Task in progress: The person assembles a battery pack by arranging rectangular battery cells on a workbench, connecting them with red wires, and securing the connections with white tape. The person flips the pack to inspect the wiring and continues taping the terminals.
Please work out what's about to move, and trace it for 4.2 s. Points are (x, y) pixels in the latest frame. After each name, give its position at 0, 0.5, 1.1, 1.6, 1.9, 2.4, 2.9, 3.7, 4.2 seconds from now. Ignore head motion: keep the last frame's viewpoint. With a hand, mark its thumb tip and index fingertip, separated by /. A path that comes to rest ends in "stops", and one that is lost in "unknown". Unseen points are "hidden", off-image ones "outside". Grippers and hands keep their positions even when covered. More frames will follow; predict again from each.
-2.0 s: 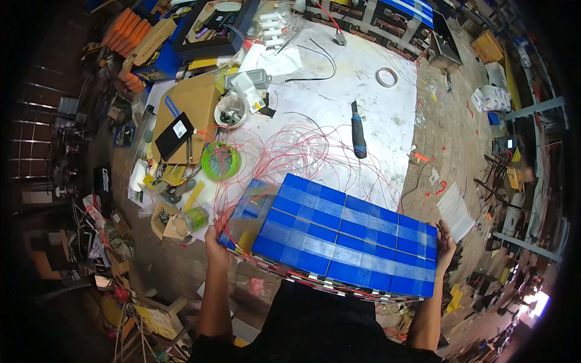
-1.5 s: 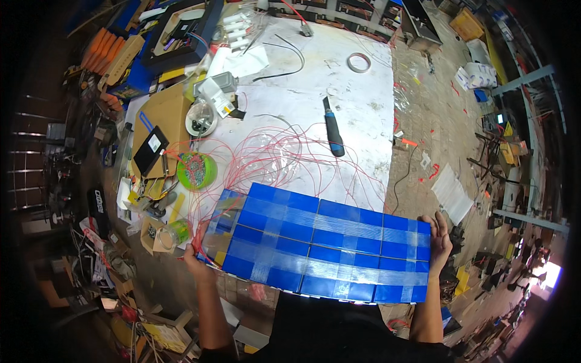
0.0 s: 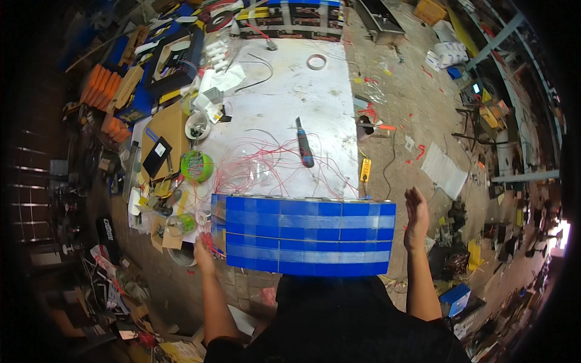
blue battery pack with copper terminals: (307, 236) (301, 232) (303, 239) (302, 238) (305, 216) (308, 205) (307, 198) (286, 201) (289, 199)
bunch of thin red wires: (247, 172) (248, 164) (252, 174) (250, 173) (248, 168) (244, 167) (246, 156) (230, 170) (230, 167)
left hand: (196, 238)/(203, 232) (216, 230)/(206, 220) (243, 228)/(220, 214) (243, 223)/(219, 209) (241, 212)/(217, 203) (236, 201)/(214, 199) (239, 205)/(215, 200) (231, 231)/(230, 222) (230, 239)/(237, 228)
right hand: (421, 203)/(413, 189) (395, 221)/(382, 222) (385, 222)/(369, 226) (383, 223)/(368, 227) (386, 184)/(368, 190) (381, 159)/(367, 170) (403, 162)/(382, 169) (366, 151)/(372, 126) (372, 148)/(377, 125)

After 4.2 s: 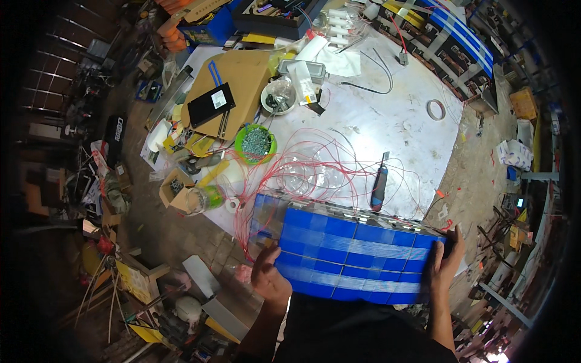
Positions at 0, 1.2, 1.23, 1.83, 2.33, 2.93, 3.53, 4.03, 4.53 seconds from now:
blue battery pack with copper terminals: (350, 252) (375, 226) (376, 226) (378, 219) (373, 229) (372, 227) (352, 233) (356, 236) (345, 236)
bunch of thin red wires: (300, 172) (363, 132) (364, 131) (367, 131) (363, 136) (366, 137) (369, 140) (370, 139) (361, 139)
left hand: (268, 264)/(277, 249) (337, 147)/(312, 131) (341, 141)/(314, 127) (343, 127)/(317, 130) (348, 138)/(322, 138) (346, 137)/(324, 138) (315, 127)/(300, 139) (320, 130)/(304, 147) (320, 130)/(299, 157)
right hand: (441, 242)/(458, 226) (454, 233)/(445, 236) (455, 231)/(443, 236) (458, 226)/(445, 234) (450, 241)/(440, 248) (437, 276)/(425, 274) (413, 246)/(394, 240) (410, 248)/(394, 243) (397, 253)/(384, 249)

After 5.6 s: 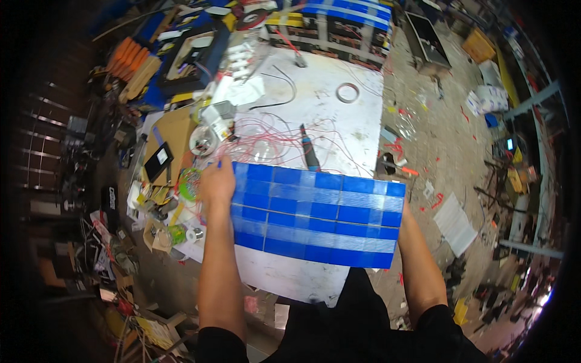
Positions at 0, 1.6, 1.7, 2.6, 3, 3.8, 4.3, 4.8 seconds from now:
blue battery pack with copper terminals: (310, 214) (293, 252) (293, 253) (290, 277) (292, 273) (295, 264) (299, 262) (295, 256)
blue and black utility knife: (310, 152) (310, 152) (310, 152) (310, 152) (310, 152) (293, 215) (340, 138) (320, 150)
bunch of thin red wires: (263, 143) (238, 196) (238, 197) (227, 230) (221, 232) (221, 241) stops
left hand: (226, 155)/(222, 166) (183, 264)/(192, 244) (181, 272)/(193, 251) (202, 302)/(210, 282) (204, 302)/(213, 282) (210, 295)/(215, 279) (211, 291)/(217, 277) (210, 284)/(212, 272)
right hand: (390, 184)/(379, 186) (409, 229)/(392, 222) (411, 234)/(393, 226) (414, 258)/(394, 249) (412, 244)/(401, 237) (304, 206)/(300, 204) (352, 150)/(345, 127) (390, 241)/(388, 231)

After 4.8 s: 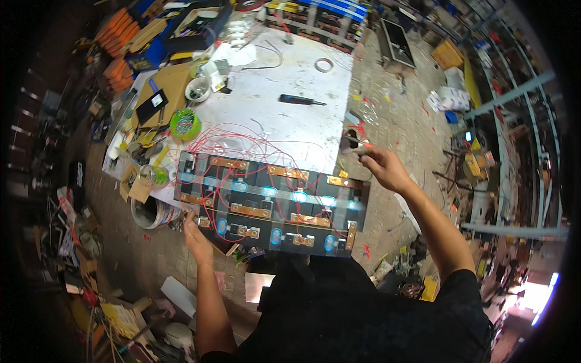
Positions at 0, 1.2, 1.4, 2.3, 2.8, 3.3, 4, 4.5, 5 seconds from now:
bunch of thin red wires: (227, 154) (251, 169) (249, 172) (239, 171) (226, 168) (222, 165) (206, 170) stops
left hand: (191, 221)/(192, 212) (307, 220)/(311, 210) (291, 220)/(294, 216) (281, 230)/(282, 227) (277, 241)/(280, 238) (269, 219)/(269, 214) (180, 179)/(178, 174) (198, 205)/(195, 189) (220, 226)/(215, 222)
right hand: (362, 160)/(360, 156) (340, 242)/(339, 235) (340, 243)/(339, 236) (326, 212)/(327, 208) (331, 178)/(332, 181) (327, 148)/(324, 152) (283, 234)/(279, 213) (273, 232)/(269, 222) (252, 237)/(251, 223)

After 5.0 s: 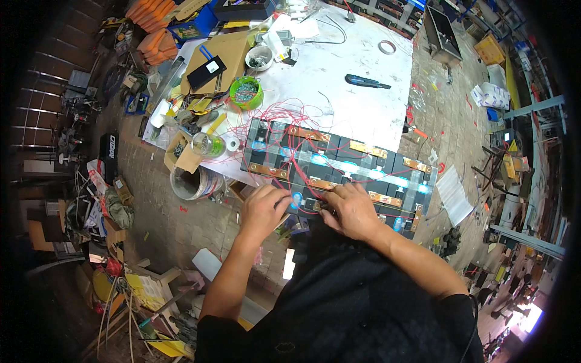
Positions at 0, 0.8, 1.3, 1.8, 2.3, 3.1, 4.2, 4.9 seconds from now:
left hand: (291, 200)/(285, 194) (278, 175)/(276, 174) (275, 174)/(269, 176) (285, 197)/(292, 188) (273, 187)/(268, 177) (263, 184)/(261, 173) (340, 211)/(344, 204) (330, 200)/(324, 196)
right hand: (325, 213)/(326, 198) (316, 209)/(311, 196) (313, 205)/(299, 181) (309, 205)/(293, 193) (370, 206)/(367, 196) (361, 211)/(364, 205) (401, 219)/(406, 214) (417, 211)/(420, 206)

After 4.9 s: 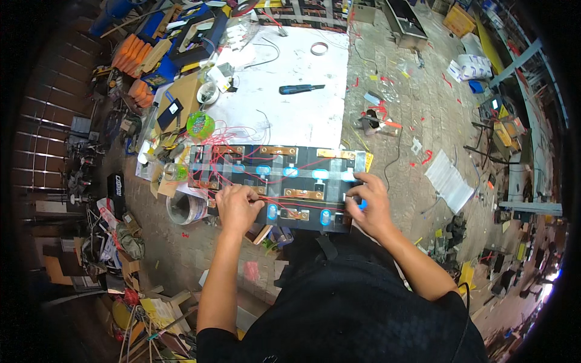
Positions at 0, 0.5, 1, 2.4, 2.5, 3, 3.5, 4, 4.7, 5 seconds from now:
roll of white tape: (320, 48) (320, 48) (320, 48) (322, 63) (322, 62) (314, 63) (321, 103) (346, 181) (378, 214) (383, 231)
left hand: (262, 203)/(253, 200) (249, 198)/(244, 197) (304, 176)/(298, 149) (309, 180)/(298, 155) (309, 180)/(298, 155) (311, 182)/(300, 154) (311, 146)/(300, 120) (335, 167)/(339, 160) (363, 221)/(362, 207) (363, 233)/(364, 224)
right hand: (350, 201)/(352, 195) (399, 177)/(399, 172) (396, 127)/(397, 124) (330, 75)/(330, 71) (330, 75)/(331, 71) (316, 71)/(317, 70) (338, 117)/(329, 117) (350, 201)/(347, 190) (372, 226)/(366, 215) (377, 240)/(372, 231)

